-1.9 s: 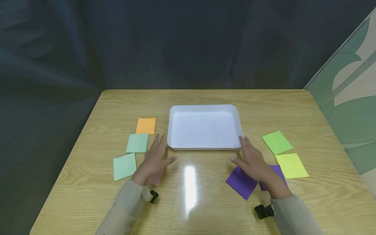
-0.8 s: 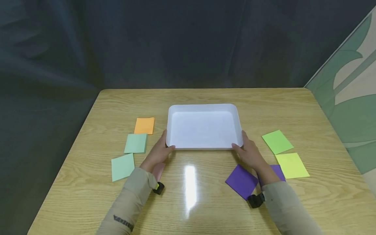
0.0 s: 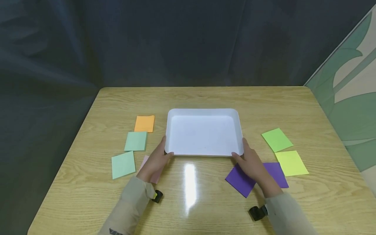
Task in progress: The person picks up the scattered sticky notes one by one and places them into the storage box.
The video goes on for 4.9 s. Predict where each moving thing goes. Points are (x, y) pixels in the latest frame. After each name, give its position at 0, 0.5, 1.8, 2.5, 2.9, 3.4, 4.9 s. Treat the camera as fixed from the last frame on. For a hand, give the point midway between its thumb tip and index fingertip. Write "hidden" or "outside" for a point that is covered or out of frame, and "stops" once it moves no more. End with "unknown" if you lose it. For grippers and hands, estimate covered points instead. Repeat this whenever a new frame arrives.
white plastic tray: (203, 133) (204, 140) (204, 150) stops
purple sticky note pad: (241, 180) (241, 180) (247, 191) (251, 194) (254, 189) (239, 158) (227, 146)
left hand: (173, 143) (172, 151) unknown
right hand: (242, 144) (244, 154) (245, 188) (248, 191) (250, 186) (240, 158) (239, 143)

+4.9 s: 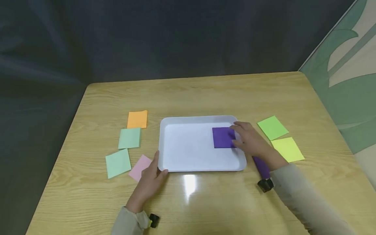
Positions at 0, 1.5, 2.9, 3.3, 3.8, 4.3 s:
purple sticky note pad: (266, 167) (270, 169) (265, 166) (263, 156) (237, 143) (225, 138)
right hand: (236, 135) (268, 167) (263, 167) (262, 156) (238, 144) (225, 140)

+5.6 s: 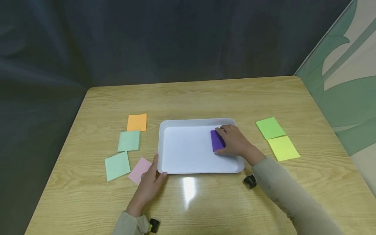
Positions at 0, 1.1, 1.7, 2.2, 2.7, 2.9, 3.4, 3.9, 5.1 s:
yellow sticky note pad: (283, 148) (283, 148) (283, 148) (283, 147) (280, 149) (278, 148) (274, 143) (259, 138) (220, 137)
right hand: (220, 141) (252, 138) (280, 147) (286, 150) (285, 152) (283, 151) (280, 145) (265, 140) (224, 139)

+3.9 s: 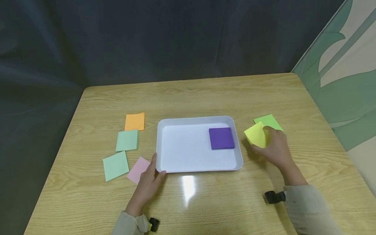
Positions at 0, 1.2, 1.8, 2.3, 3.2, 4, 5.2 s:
yellow sticky note pad: (257, 135) (218, 135) (217, 139) stops
lime green sticky note pad: (269, 124) (269, 124) (269, 124) (269, 124) (269, 124) (267, 126) (260, 128)
right hand: (263, 138) (223, 137) (222, 140) (224, 141) (254, 128) (264, 129) (260, 128)

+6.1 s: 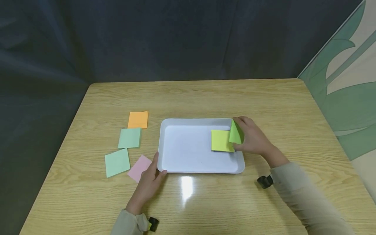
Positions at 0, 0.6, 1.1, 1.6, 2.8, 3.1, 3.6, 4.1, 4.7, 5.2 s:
lime green sticky note pad: (239, 133) (224, 137) (221, 141) (223, 141) stops
left hand: (165, 161) (166, 161) (166, 161) (166, 161) (166, 160) (166, 159) (157, 161) (155, 166) (156, 170) (152, 168)
right hand: (238, 131) (223, 136) (219, 141) (221, 141) (237, 137) (241, 142) (245, 145) stops

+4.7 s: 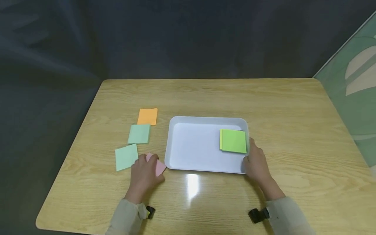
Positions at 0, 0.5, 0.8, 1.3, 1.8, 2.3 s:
pink sticky note pad: (152, 166) (150, 167) (153, 160) (180, 149) (199, 152) (201, 155)
left hand: (163, 167) (160, 164) (163, 158) (188, 151) (207, 155) (210, 158)

